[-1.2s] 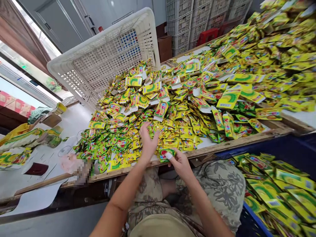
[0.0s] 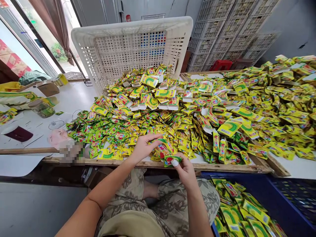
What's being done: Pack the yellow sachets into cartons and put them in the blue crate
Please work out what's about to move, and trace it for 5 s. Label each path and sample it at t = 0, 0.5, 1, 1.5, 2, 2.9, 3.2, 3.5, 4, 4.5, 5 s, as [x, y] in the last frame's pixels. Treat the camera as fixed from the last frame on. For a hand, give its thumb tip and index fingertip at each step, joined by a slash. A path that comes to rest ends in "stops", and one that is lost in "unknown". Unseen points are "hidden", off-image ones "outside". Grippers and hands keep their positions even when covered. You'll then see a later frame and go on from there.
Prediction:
bunch of green and yellow sachets: [171, 161] [169, 163] [168, 162] [166, 159] [165, 152] [151, 147] hidden hidden hidden hidden hidden
small yellow carton: [164, 147] [160, 151] [158, 158] [153, 155] [154, 154] [148, 151] [146, 151] [147, 151] [149, 151] [146, 153] [146, 153]
left hand: [162, 141]/[164, 136] [157, 144]/[159, 139] [157, 163]/[158, 147] [157, 163]/[151, 149] [157, 161]/[153, 147] [153, 155]/[152, 148] [152, 153]/[151, 147] [152, 154]/[152, 149] [152, 152]/[151, 148] [148, 148]/[149, 146] [147, 151]/[147, 148]
right hand: [173, 160]/[173, 159] [168, 161]/[168, 161] [167, 160]/[167, 159] [165, 157]/[165, 156] [165, 150]/[166, 147] [155, 150]/[149, 147] [154, 149]/[148, 148] [153, 152]/[149, 154] [157, 146]/[155, 142] [149, 148]/[153, 146] [150, 151]/[150, 150]

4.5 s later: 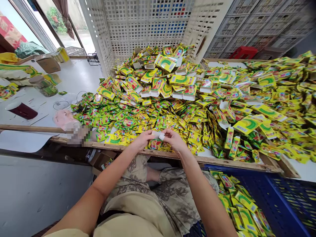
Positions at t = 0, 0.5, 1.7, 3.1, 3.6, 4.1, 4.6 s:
small yellow carton: [156, 142] [156, 142] [167, 147] hidden hidden hidden hidden
bunch of green and yellow sachets: hidden hidden hidden [165, 131] [157, 136] [159, 139] [161, 140]
left hand: [158, 137]/[158, 135] [157, 140]/[157, 137] [152, 139]/[153, 132] [162, 124]/[159, 125] [163, 138]/[159, 131] [164, 146]/[160, 135] [163, 146]/[160, 137]
right hand: [159, 137]/[162, 136] [160, 140]/[159, 139] [180, 145]/[180, 141] [172, 132]/[172, 131] [162, 140]/[164, 139] [164, 141]/[162, 139] [165, 141]/[166, 141]

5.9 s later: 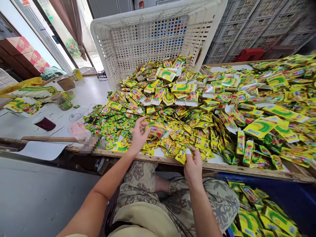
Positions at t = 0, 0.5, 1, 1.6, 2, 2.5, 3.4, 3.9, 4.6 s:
bunch of green and yellow sachets: hidden [189, 146] [181, 146] [180, 144] [172, 140] hidden hidden hidden hidden
small yellow carton: [157, 130] [164, 145] [164, 147] [164, 147] [166, 145] [161, 145] stops
left hand: [151, 127]/[146, 117] [156, 145]/[152, 139] [156, 146]/[152, 140] [159, 148]/[156, 142] [169, 150]/[167, 144] [164, 147]/[164, 143] [162, 148]/[162, 143] [162, 150]/[162, 144] [165, 150]/[162, 144]

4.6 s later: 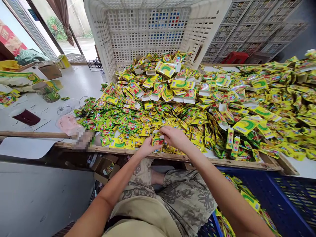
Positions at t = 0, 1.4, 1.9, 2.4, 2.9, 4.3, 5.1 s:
small yellow carton: [157, 141] [160, 142] [159, 141] [159, 140] [159, 143] [217, 157] hidden
right hand: [164, 135]/[159, 135] [164, 136]/[159, 133] [163, 138]/[158, 132] [162, 138]/[161, 135] [164, 139]/[161, 138] [216, 151]/[209, 140] [166, 139]/[163, 138]

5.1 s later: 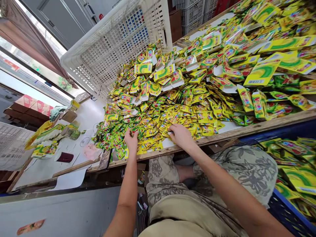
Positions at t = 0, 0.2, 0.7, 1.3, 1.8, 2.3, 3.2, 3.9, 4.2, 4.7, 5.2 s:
bunch of green and yellow sachets: hidden hidden [160, 134] [161, 138] [173, 139] [184, 141] [185, 128] [168, 126] [164, 127] hidden hidden
small yellow carton: hidden hidden hidden [127, 112] [127, 112] [126, 106] [166, 133] [164, 136] stops
small yellow carton: hidden hidden hidden hidden hidden [125, 99] [144, 126] stops
left hand: [137, 131]/[133, 129] [134, 130]/[133, 130] [162, 134]/[158, 130] [165, 137]/[163, 133] [143, 121]/[142, 115] [126, 114]/[127, 107] [170, 137]/[163, 132] [165, 136]/[165, 135] [164, 137]/[164, 132] stops
right hand: [172, 132]/[169, 132] [172, 129]/[171, 130] [165, 135]/[167, 134] [166, 136]/[167, 133] [170, 137]/[167, 132] [183, 138]/[181, 132] [183, 125]/[183, 122] [172, 127]/[168, 125] [167, 126]/[161, 125] [168, 129]/[162, 131] [166, 133]/[162, 133]

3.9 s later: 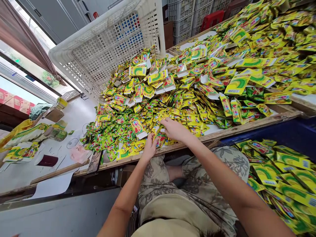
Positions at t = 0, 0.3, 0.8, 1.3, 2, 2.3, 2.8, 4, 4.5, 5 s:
left hand: [158, 138]/[157, 136] [157, 138]/[156, 134] [157, 139]/[156, 133] [157, 139]/[156, 133] [159, 140]/[156, 134] [151, 133]/[156, 132] [153, 137]/[153, 135] [151, 140]/[151, 139] [138, 135]/[135, 131] [125, 129]/[120, 128]
right hand: [164, 129]/[160, 127] [160, 128]/[155, 127] [160, 131]/[154, 133] [159, 134]/[155, 135] [160, 129]/[157, 127] [156, 135]/[157, 133] [159, 136]/[157, 136] [157, 138]/[155, 138] [201, 134]/[195, 126] [153, 132]/[149, 134]

